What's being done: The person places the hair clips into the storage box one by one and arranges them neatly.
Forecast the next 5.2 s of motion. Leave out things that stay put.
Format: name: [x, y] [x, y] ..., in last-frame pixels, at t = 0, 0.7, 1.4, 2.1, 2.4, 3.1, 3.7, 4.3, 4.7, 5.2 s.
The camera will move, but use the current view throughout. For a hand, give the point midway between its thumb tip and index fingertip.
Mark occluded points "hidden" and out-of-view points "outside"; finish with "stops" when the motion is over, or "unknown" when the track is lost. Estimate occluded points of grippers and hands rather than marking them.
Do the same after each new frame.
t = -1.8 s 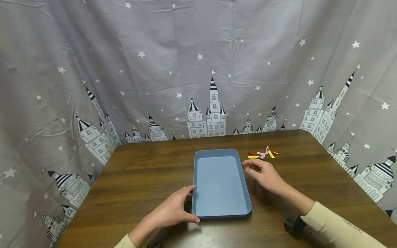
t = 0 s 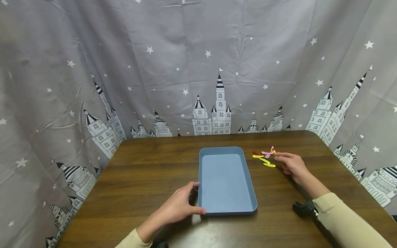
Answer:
yellow hair clip: [270, 165] [270, 165] [270, 164] [270, 165] [270, 166] [270, 166] [269, 165] [266, 161] [260, 157] [256, 156]
right hand: [265, 157] [267, 163] [265, 165] [265, 166] [265, 166] [265, 167] [264, 166] [261, 162] [256, 160] [251, 156]

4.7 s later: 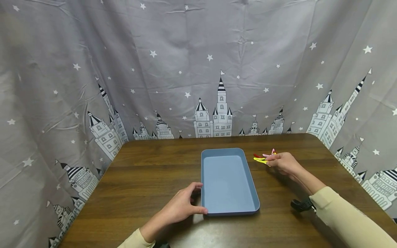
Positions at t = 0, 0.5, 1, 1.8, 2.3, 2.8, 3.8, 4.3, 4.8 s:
yellow hair clip: [261, 159] [257, 158] [251, 154] [237, 150] [229, 148] [223, 146] [215, 152] [212, 155] [211, 157]
right hand: [257, 162] [252, 158] [246, 155] [233, 150] [225, 148] [218, 147] [211, 152] [208, 155] [207, 156]

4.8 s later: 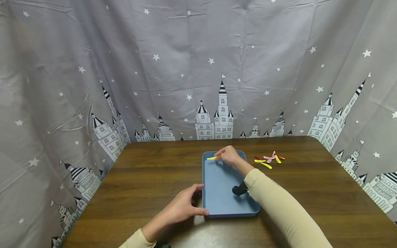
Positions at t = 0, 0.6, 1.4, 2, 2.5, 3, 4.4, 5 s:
right hand: [208, 158] [207, 160] [206, 161] [207, 162] [207, 161] [207, 161] [217, 155] [228, 155]

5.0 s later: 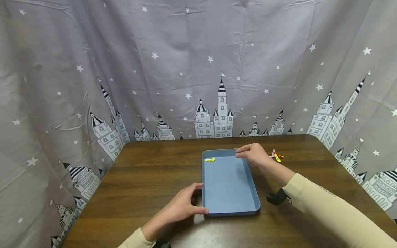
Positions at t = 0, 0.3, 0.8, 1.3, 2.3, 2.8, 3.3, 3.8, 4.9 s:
right hand: [228, 154] [235, 155] [245, 158] [251, 162] [261, 165] stops

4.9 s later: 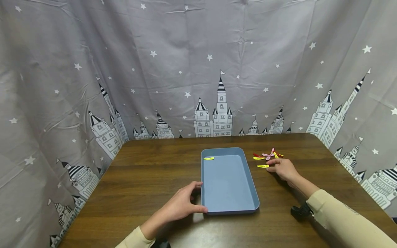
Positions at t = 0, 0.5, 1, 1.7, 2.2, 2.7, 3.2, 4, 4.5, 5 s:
yellow hair clip: [263, 166] [263, 167] [263, 167] [263, 167] [263, 166] [262, 164] [261, 159] [251, 151] [241, 149] [230, 147]
right hand: [259, 167] [259, 168] [259, 168] [259, 167] [259, 167] [258, 165] [257, 160] [248, 151] [237, 150] [226, 148]

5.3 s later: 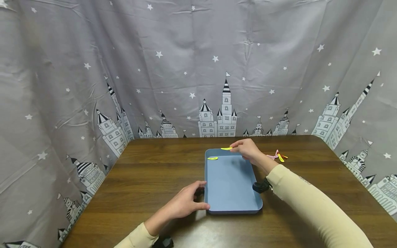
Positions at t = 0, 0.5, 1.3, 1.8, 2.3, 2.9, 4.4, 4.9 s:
yellow hair clip: [226, 149] [220, 153] [217, 165] [216, 168] [216, 167] stops
left hand: [201, 192] [201, 192] [206, 202] [206, 203] [207, 202] [209, 199] unknown
right hand: [223, 149] [216, 154] [212, 165] [212, 168] [212, 167] [214, 165] [218, 160] [229, 156]

